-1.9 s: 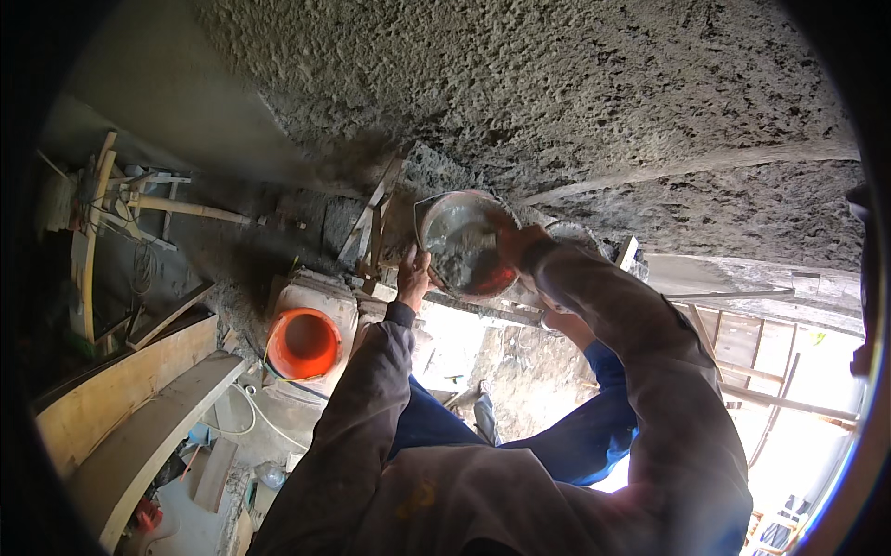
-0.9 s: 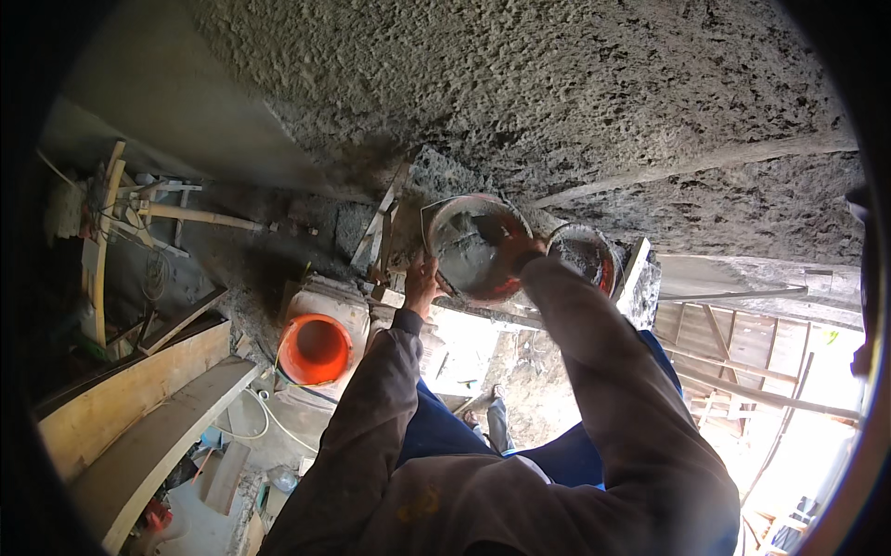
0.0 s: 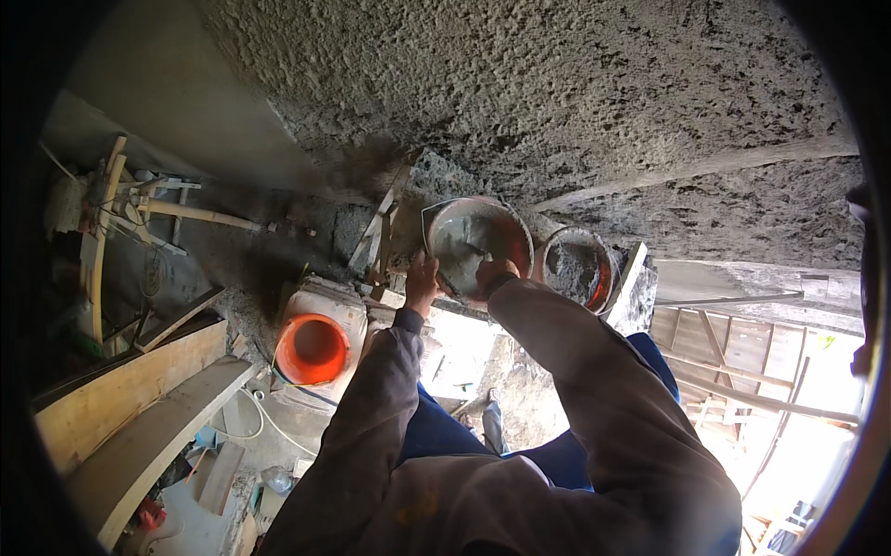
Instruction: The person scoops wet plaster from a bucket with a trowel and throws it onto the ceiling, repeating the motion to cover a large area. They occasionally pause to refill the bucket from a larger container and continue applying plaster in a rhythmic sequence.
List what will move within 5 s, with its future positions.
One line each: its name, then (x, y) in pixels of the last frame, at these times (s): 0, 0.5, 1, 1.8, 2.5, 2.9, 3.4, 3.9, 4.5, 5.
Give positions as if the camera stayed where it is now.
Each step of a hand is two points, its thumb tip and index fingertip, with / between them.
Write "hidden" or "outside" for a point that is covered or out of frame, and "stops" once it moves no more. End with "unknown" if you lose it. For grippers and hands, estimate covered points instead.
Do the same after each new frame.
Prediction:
pointed metal trowel: (472, 247) (482, 233) (471, 254) (474, 242) (476, 247) (474, 258) (482, 248) (482, 233) (489, 236) (481, 236)
right hand: (481, 288)/(486, 278) (508, 254)/(502, 241) (492, 277)/(490, 271) (501, 279)/(497, 257) (488, 281)/(488, 268) (492, 278)/(491, 266) (499, 278)/(498, 270) (491, 274)/(493, 266) (485, 274)/(492, 269) (501, 275)/(504, 266)

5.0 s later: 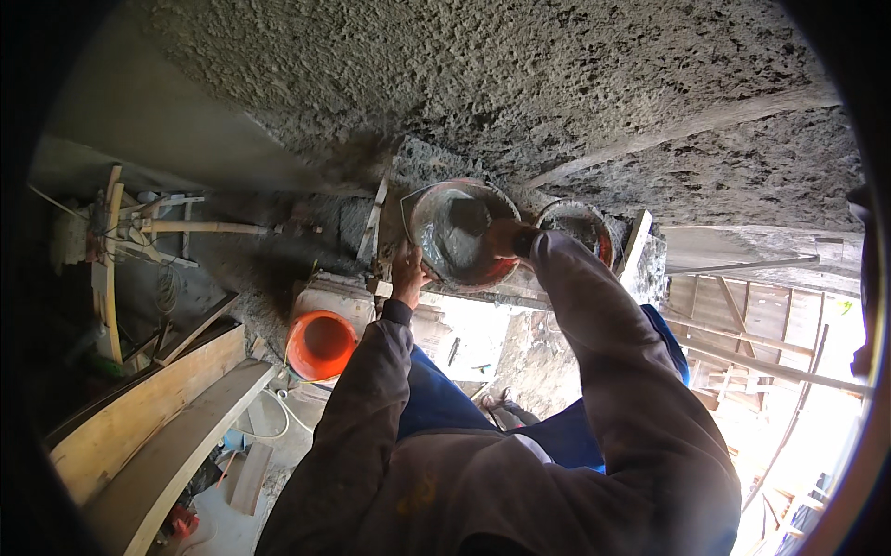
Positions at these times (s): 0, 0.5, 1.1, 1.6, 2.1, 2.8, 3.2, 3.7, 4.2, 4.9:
plaster-coated bucket with wire handle: (465, 234) (463, 235) (460, 236) (465, 231) (449, 294) (456, 313) (488, 279) (496, 284) (473, 306) (458, 303)
pointed metal trowel: (471, 218) (485, 202) (484, 224) (485, 222) (481, 251) (467, 324) (627, 258) (567, 227) (477, 312) outside
left hand: (420, 246)/(416, 239) (415, 247)/(416, 243) (411, 248)/(410, 244) (436, 261)/(437, 256) (423, 335)/(415, 306) (429, 369)/(417, 354) (442, 358)/(452, 344) (458, 343)/(445, 301) (434, 372)/(421, 323) (421, 373)/(425, 367)
right hand: (494, 256)/(497, 246) (522, 217)/(525, 219) (518, 242)/(517, 239) (520, 250)/(518, 241) (519, 275)/(519, 261) (522, 343)/(526, 327) (680, 256)/(672, 264) (627, 235)/(628, 225) (534, 326)/(534, 311) (732, 18)/(720, 25)

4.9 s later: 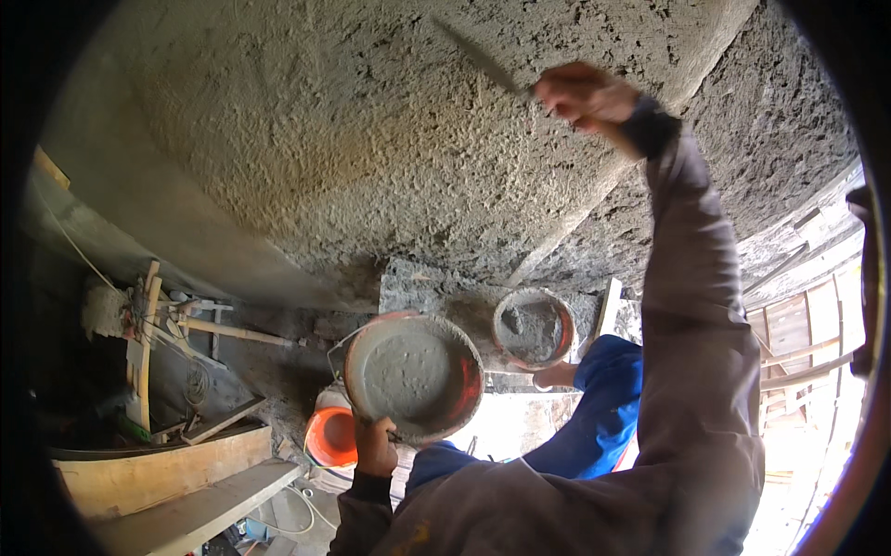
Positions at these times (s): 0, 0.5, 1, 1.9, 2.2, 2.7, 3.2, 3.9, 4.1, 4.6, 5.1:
plaster-coated bucket with wire handle: (414, 375) (422, 375) (415, 377) (445, 367) (464, 354) (480, 334) (486, 340) (484, 346) (487, 347) (491, 356) (479, 359)
pointed metal trowel: (482, 61) (438, 372) (413, 377) (461, 360) (470, 368) (544, 246) (530, 316) (514, 350) (591, 253) (543, 313) (476, 370)
left hand: (390, 427)/(391, 422) (399, 410)/(390, 396) (392, 425)/(379, 391) (412, 405)/(405, 371) (427, 391)/(425, 370) (444, 379)/(436, 343) (450, 374)/(444, 338) (442, 394)/(442, 347) (448, 387)/(441, 355) (449, 396)/(443, 358) (434, 399)/(432, 363)
right hand: (531, 97)/(533, 107) (472, 375)/(455, 366) (475, 377)/(477, 360) (494, 373)/(494, 370) (518, 382)/(522, 373) (587, 246)/(589, 257) (573, 317)/(582, 314) (590, 357)/(594, 342) (644, 263)/(646, 270) (606, 313)/(613, 310) (529, 390)/(534, 382)

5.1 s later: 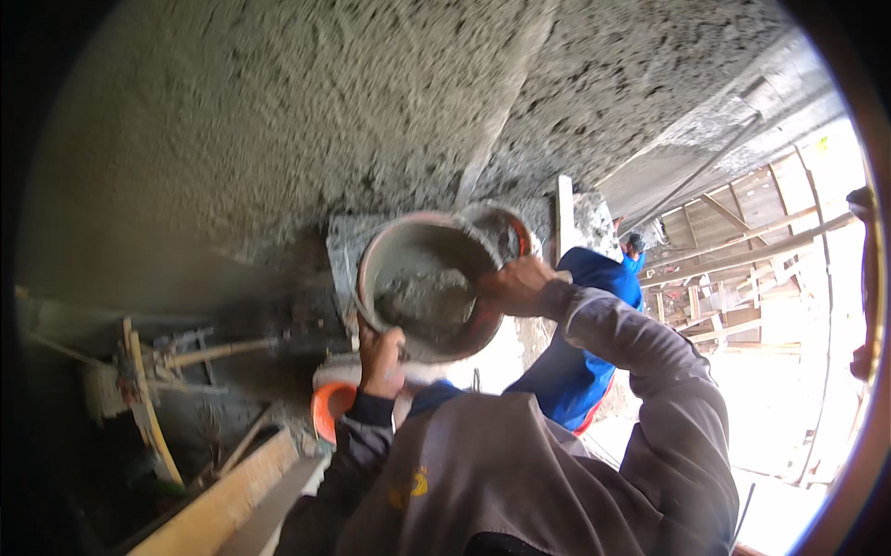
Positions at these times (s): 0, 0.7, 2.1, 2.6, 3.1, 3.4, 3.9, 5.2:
plaster-coated bucket with wire handle: (430, 286) (431, 282) (424, 290) (410, 303) (386, 321) (385, 317) (390, 311) (380, 321)
pointed metal trowel: (429, 299) outside outside (436, 295) (372, 339) (403, 149) (423, 266) outside
left hand: (397, 341)/(385, 305) (404, 335)/(391, 304) (397, 348)/(382, 314) (386, 350)/(369, 315) (367, 378)/(349, 342) (370, 375)/(357, 355) (370, 362)/(347, 325) (372, 375)/(358, 356)
right hand: (489, 304)/(493, 294) outside outside/(584, 3) (466, 304)/(471, 298) (443, 327)/(448, 309) (472, 120)/(475, 135) (477, 247)/(480, 237) outside/(524, 5)

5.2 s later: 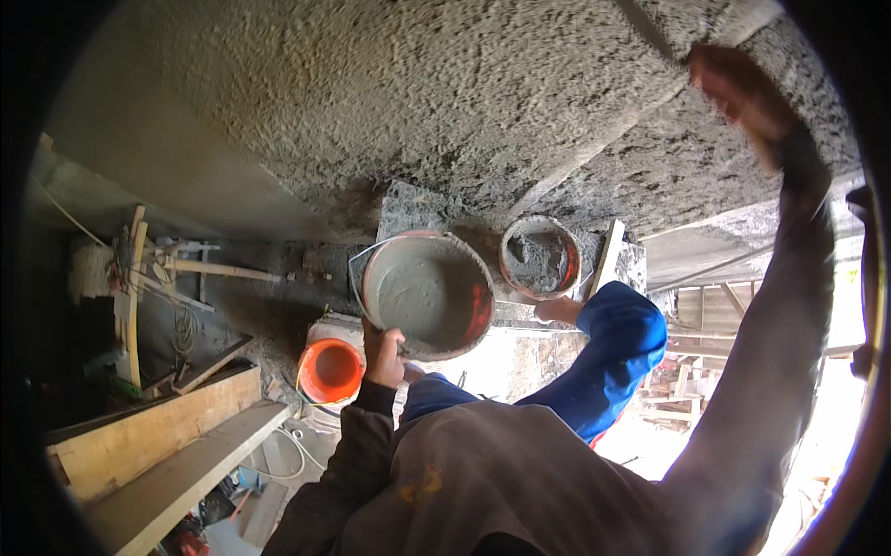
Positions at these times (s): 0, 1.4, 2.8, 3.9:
plaster-coated bucket with wire handle: (427, 295) (431, 257) (410, 314) (364, 350)
pointed metal trowel: (647, 28) (450, 259) (427, 336) hidden
left hand: (399, 346)/(394, 322) (391, 283)/(385, 277) (385, 357)/(373, 321) (347, 414)/(346, 405)
right hand: (695, 63)/(699, 82) (481, 278)/(489, 270) (452, 328)/(457, 320) outside

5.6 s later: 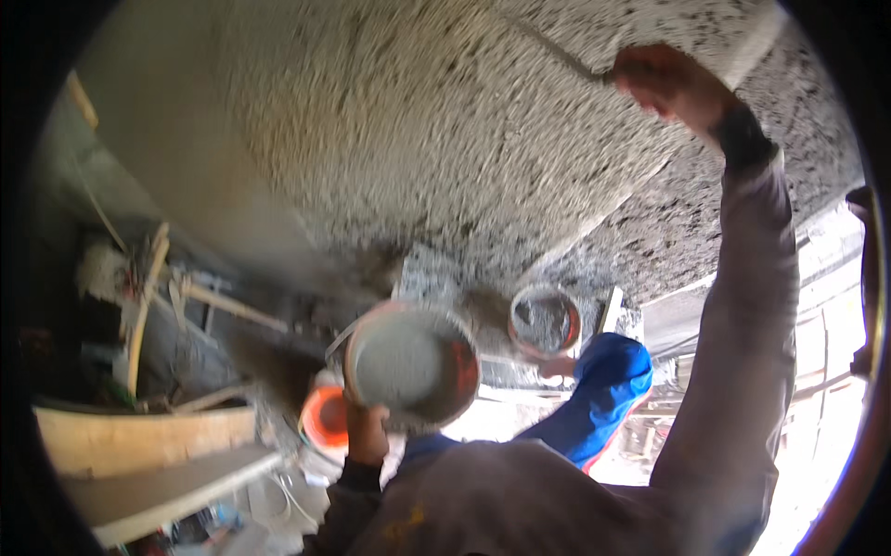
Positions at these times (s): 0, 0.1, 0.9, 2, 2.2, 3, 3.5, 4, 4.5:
plaster-coated bucket with wire handle: (412, 367) (413, 363) (394, 366) (397, 356) (388, 362) (368, 381) (380, 356) (355, 375) (340, 393)
pointed metal trowel: (557, 50) (501, 146) (385, 354) (405, 366) (388, 363) (500, 5) (392, 361) (320, 353) outside
left hand: (384, 419)/(384, 406) (385, 414)/(385, 396) (366, 413)/(357, 386) (372, 404)/(353, 366) (365, 413)/(353, 378) (354, 433)/(350, 415) (360, 402)/(335, 362) (338, 429)/(319, 400) (336, 446)/(331, 437)
right hand: (615, 82)/(619, 93) (581, 164)/(587, 166) (457, 350)/(466, 331) (453, 369)/(453, 362) (435, 373)/(439, 358) (551, 19)/(563, 38) (436, 363)/(428, 354) (386, 348)/(393, 328) outside

